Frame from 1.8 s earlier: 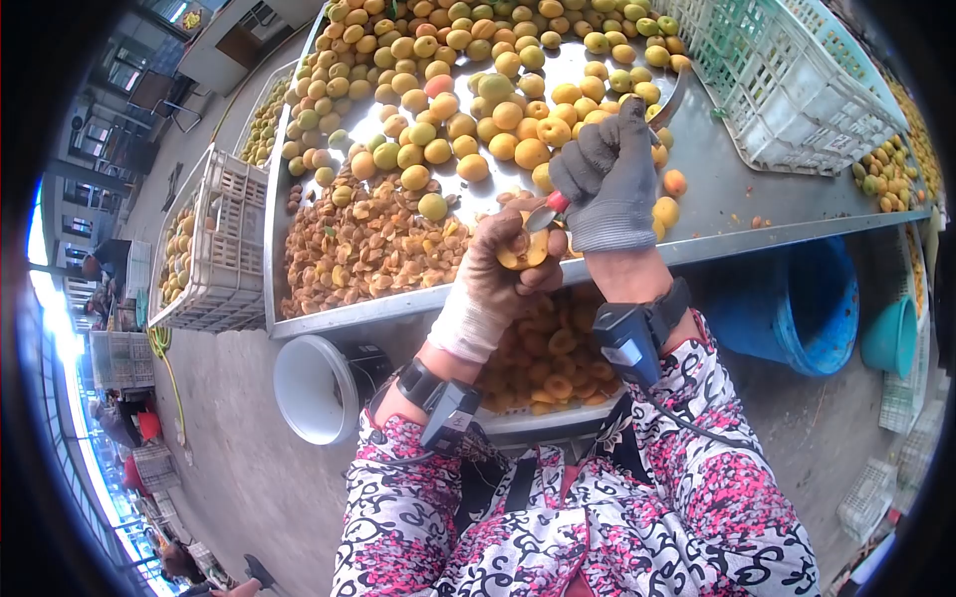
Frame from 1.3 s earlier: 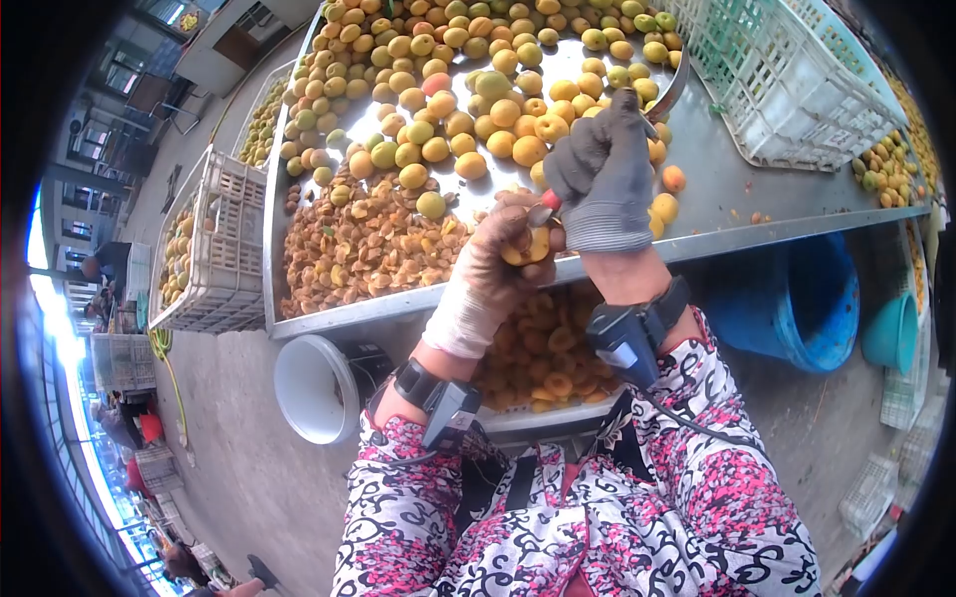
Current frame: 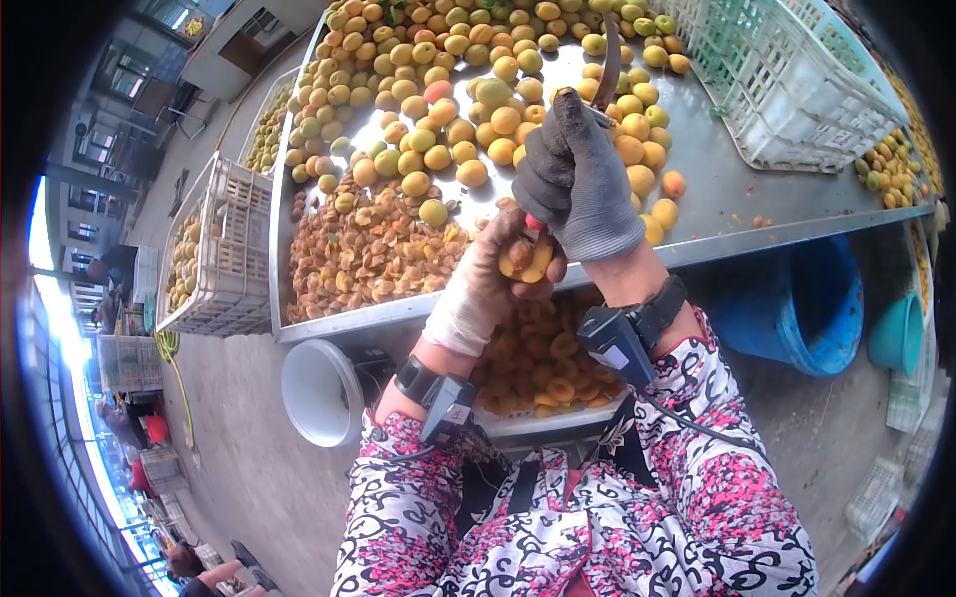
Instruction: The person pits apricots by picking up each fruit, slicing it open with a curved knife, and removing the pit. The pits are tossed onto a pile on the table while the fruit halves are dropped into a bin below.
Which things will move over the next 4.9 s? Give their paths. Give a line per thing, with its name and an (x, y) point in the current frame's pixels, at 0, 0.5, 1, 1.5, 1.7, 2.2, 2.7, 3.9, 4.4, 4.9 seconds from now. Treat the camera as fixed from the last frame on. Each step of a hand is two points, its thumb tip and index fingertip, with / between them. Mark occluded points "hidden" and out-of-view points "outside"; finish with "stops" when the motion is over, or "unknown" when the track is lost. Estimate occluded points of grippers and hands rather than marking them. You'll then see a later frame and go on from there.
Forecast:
curved knife with red handle: (595, 110) (521, 168) (487, 211) (529, 172) (552, 143) (570, 140) (552, 178) (523, 197) (505, 201) (546, 161)
yellow-orange apricot: (526, 258) (497, 235) (479, 226) (489, 305) (509, 340) hidden hidden hidden hidden hidden
yellow-orange apricot: (472, 173) (472, 173) (472, 173) (472, 173) (472, 173) (486, 183) (509, 200) (483, 223) (474, 227) (450, 190)
left hand: (506, 204)/(540, 222) (494, 186)/(518, 194) (466, 188)/(483, 184) (496, 300)/(517, 289) (525, 349)/(548, 312) (482, 189)/(477, 154) (526, 220)/(511, 169) (500, 244)/(501, 194) (482, 233)/(490, 222) (462, 200)/(457, 162)
right hand: (565, 104)/(577, 156) (454, 192)/(473, 180) (472, 240)/(477, 214) (509, 196)/(519, 181) (531, 160)/(536, 165) (551, 153)/(545, 164) (524, 184)/(529, 194) (518, 200)/(500, 204) (496, 216)/(510, 224) (523, 177)/(542, 179)

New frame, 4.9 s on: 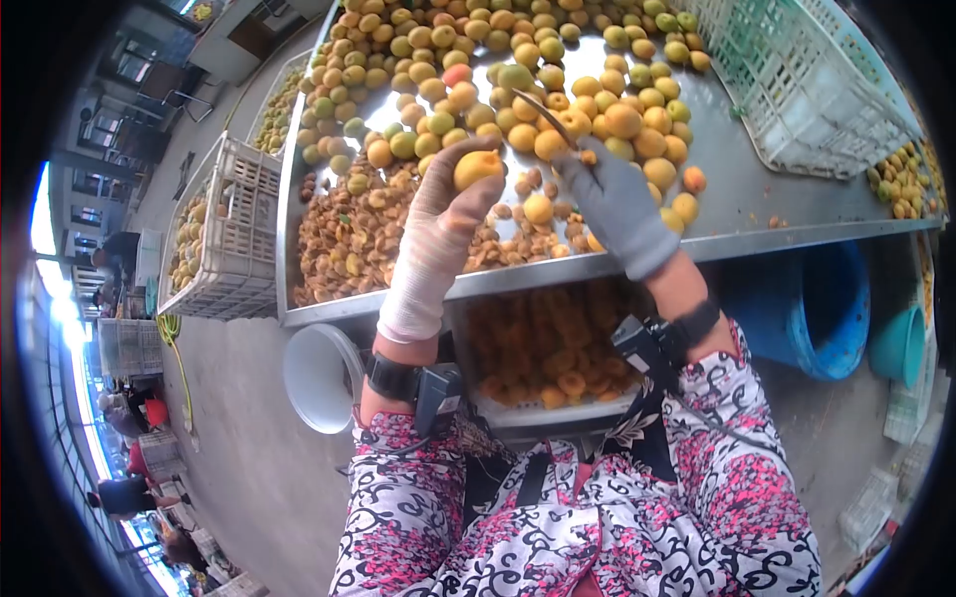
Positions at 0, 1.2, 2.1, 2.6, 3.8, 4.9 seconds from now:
curved knife with red handle: (575, 148) (524, 205) (529, 235) (565, 197) (659, 124) (531, 176)
yellow-orange apricot: (478, 170) (489, 168) (495, 205) (527, 237) (544, 248) (500, 202)
left hand: (493, 181)/(485, 143) (450, 146)/(514, 155) (486, 209)/(513, 173) (532, 254)/(540, 214) (540, 205)/(564, 224) (494, 162)/(497, 148)
right hand: (553, 162)/(569, 166) (509, 217)/(515, 202) (524, 249)/(543, 238) (532, 222)/(535, 197) (612, 113)/(596, 129) (520, 191)/(524, 179)

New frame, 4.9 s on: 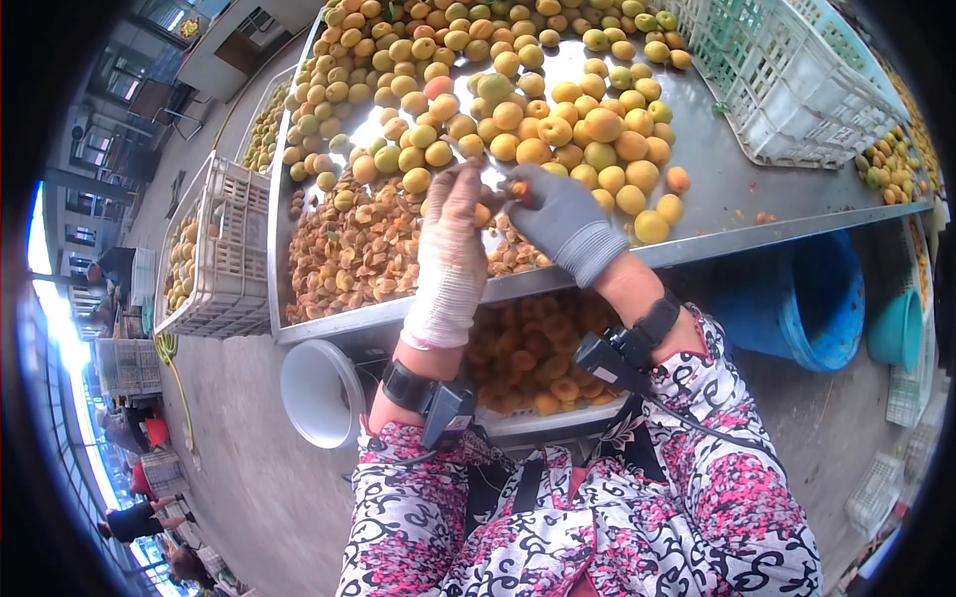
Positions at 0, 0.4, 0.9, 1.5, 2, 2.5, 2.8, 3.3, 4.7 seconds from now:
curved knife with red handle: (511, 187) (593, 131) (610, 129) (527, 200) (508, 220) (503, 219) (512, 215) (515, 215) (527, 207)
yellow-orange apricot: (480, 215) (545, 333) hidden hidden hidden hidden hidden hidden hidden
yellow-orange apricot: hidden hidden (531, 205) (474, 197) (469, 190) (470, 182) (465, 183) (470, 183) (518, 224)
left hand: (471, 175)/(474, 161) (525, 230)/(535, 215) (540, 219)/(525, 189) (478, 204)/(492, 170) (449, 186)/(485, 164) (454, 171)/(492, 177) (458, 176)/(475, 170) (453, 193)/(473, 162) (509, 251)/(511, 197)
right hand: (500, 202)/(504, 190) (566, 141)/(565, 144) (583, 137)/(573, 141) (517, 213)/(509, 196) (492, 233)/(490, 232) (487, 232)/(491, 227) (497, 227)/(505, 224) (498, 228)/(501, 233) (523, 234)/(531, 212)

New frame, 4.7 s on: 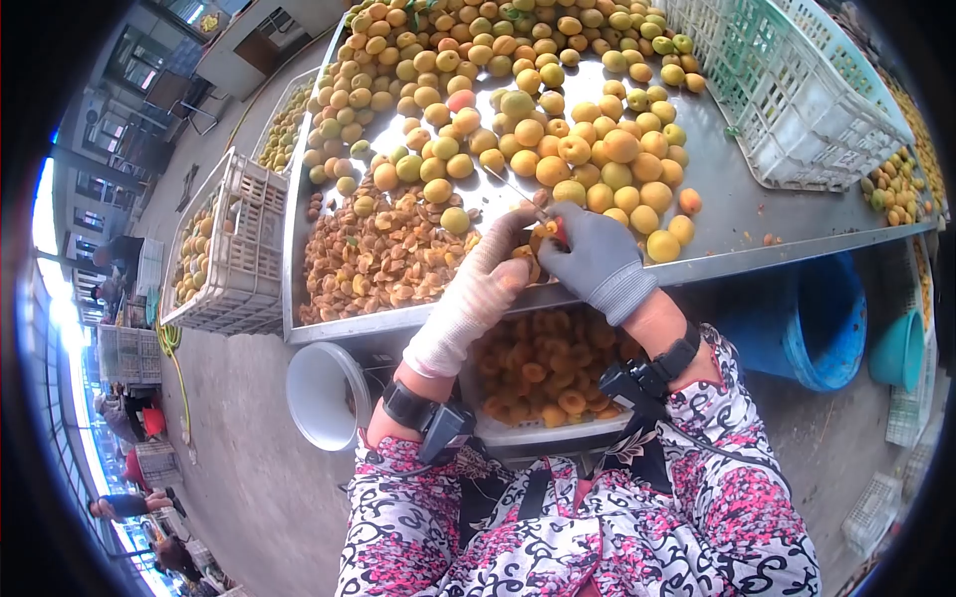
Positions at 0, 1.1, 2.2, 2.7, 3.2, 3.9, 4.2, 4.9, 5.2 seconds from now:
curved knife with red handle: (548, 222) (650, 157) (601, 220) (606, 238) (581, 184) (555, 226) (546, 238) (530, 230) (534, 223)
yellow-orange apricot: (541, 239) (553, 269) hidden (536, 275) hidden hidden hidden hidden hidden
yellow-orange apricot: (603, 260) (603, 260) (603, 260) (579, 242) (548, 218) (486, 208) (486, 211) (491, 191) (496, 190)
left hand: (531, 264)/(534, 212) (546, 236)/(569, 224) (562, 244)/(552, 221) (540, 278)/(530, 268) (545, 237)/(543, 199) (488, 210)/(497, 175) (489, 209)/(508, 185) (479, 181)/(515, 180) (477, 178)/(496, 180)
right hand: (544, 248)/(551, 227) (589, 147)/(587, 153) (585, 229)/(606, 228) (604, 256)/(618, 245) (557, 217)/(548, 199) (543, 247)/(545, 228) (530, 258)/(531, 249) (514, 241)/(517, 238) (516, 239)/(519, 227)

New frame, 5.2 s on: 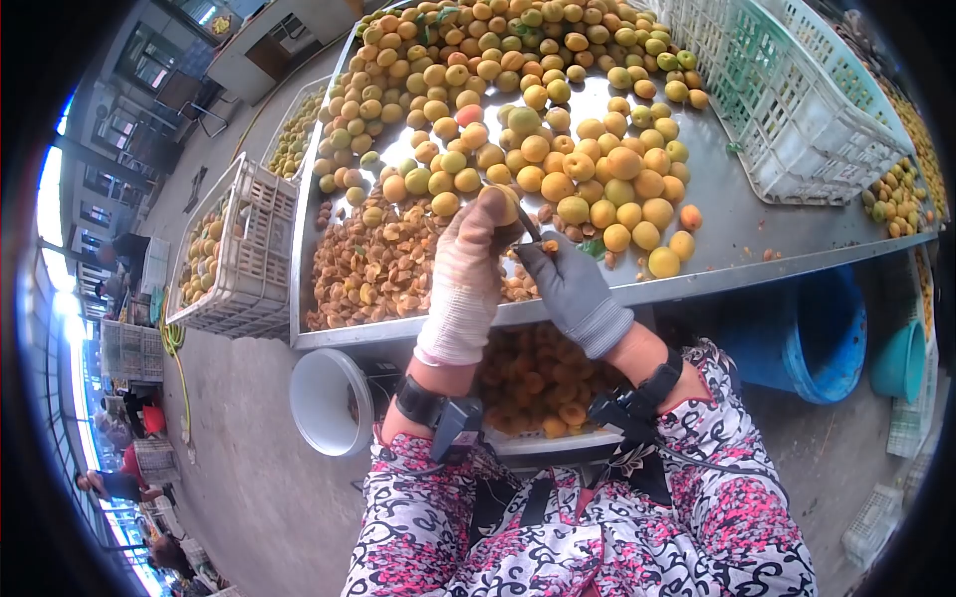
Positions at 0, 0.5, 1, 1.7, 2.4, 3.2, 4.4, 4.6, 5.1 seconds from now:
curved knife with red handle: (538, 239) (529, 250) (535, 253) (558, 247) (674, 177) (697, 163) (755, 178) (740, 175) (588, 213)
yellow-orange apricot: (502, 206) (496, 218) (499, 223) (470, 241) (565, 280) hidden hidden hidden hidden
large orange apricot: (557, 187) (557, 187) (557, 187) (557, 187) (557, 187) (557, 187) (557, 187) (557, 184) (551, 236)
left hand: (484, 195)/(502, 196) (479, 193)/(512, 196) (491, 226)/(510, 193) (453, 225)/(487, 192) (561, 239)/(589, 268) (536, 234)/(536, 227) (557, 211)/(564, 172) (549, 199)/(558, 164) (550, 232)/(547, 208)
right hand: (520, 254)/(523, 242) (517, 258)/(513, 250) (523, 266)/(533, 261) (541, 260)/(549, 251) (630, 163)/(628, 199) (676, 141)/(665, 186) (732, 162)/(723, 192) (715, 157)/(709, 190) (572, 212)/(571, 237)

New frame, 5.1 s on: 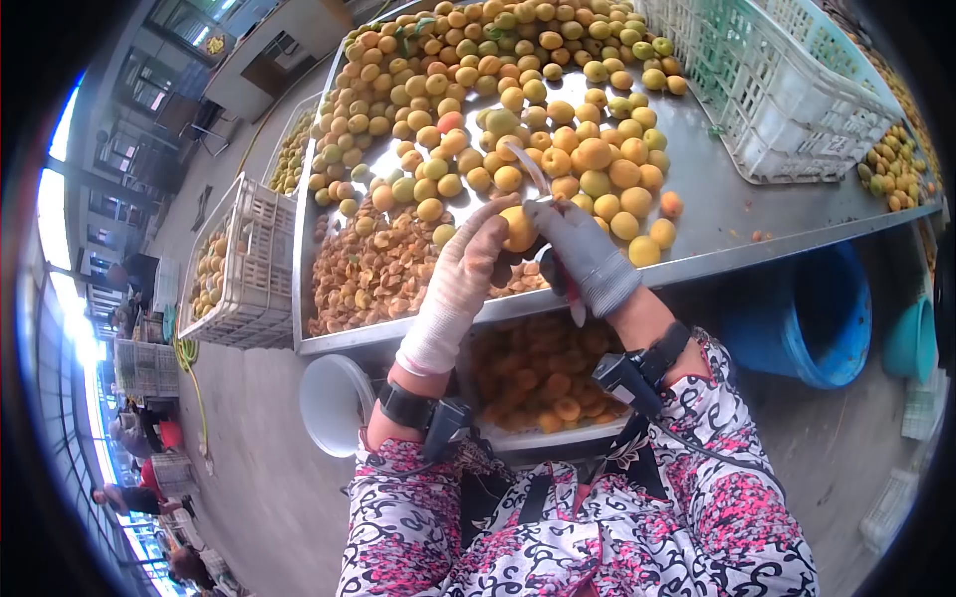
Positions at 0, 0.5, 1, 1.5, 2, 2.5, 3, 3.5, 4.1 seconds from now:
curved knife with red handle: (548, 203) (530, 195) (506, 242) (502, 232) (503, 230) (497, 243) (512, 327) (542, 412) (614, 200)
large orange apricot: (517, 228) (468, 212) (446, 223) (455, 203) (459, 204) (465, 218) (478, 309) (505, 405) (466, 310)
left hand: (504, 224)/(510, 201) (464, 218)/(466, 186) (427, 217)/(454, 195) (448, 212)/(453, 176) (437, 198)/(451, 181) (430, 194)/(470, 197) (449, 334)/(482, 284) (484, 433)/(500, 402) (446, 301)/(468, 282)
right hand: (529, 204)/(536, 227) (516, 211)/(515, 220) (492, 258)/(497, 259) (492, 239)/(493, 244) (490, 243)/(493, 238) (485, 255)/(497, 248) (500, 343)/(508, 346) (535, 432)/(556, 416) (576, 185)/(577, 224)

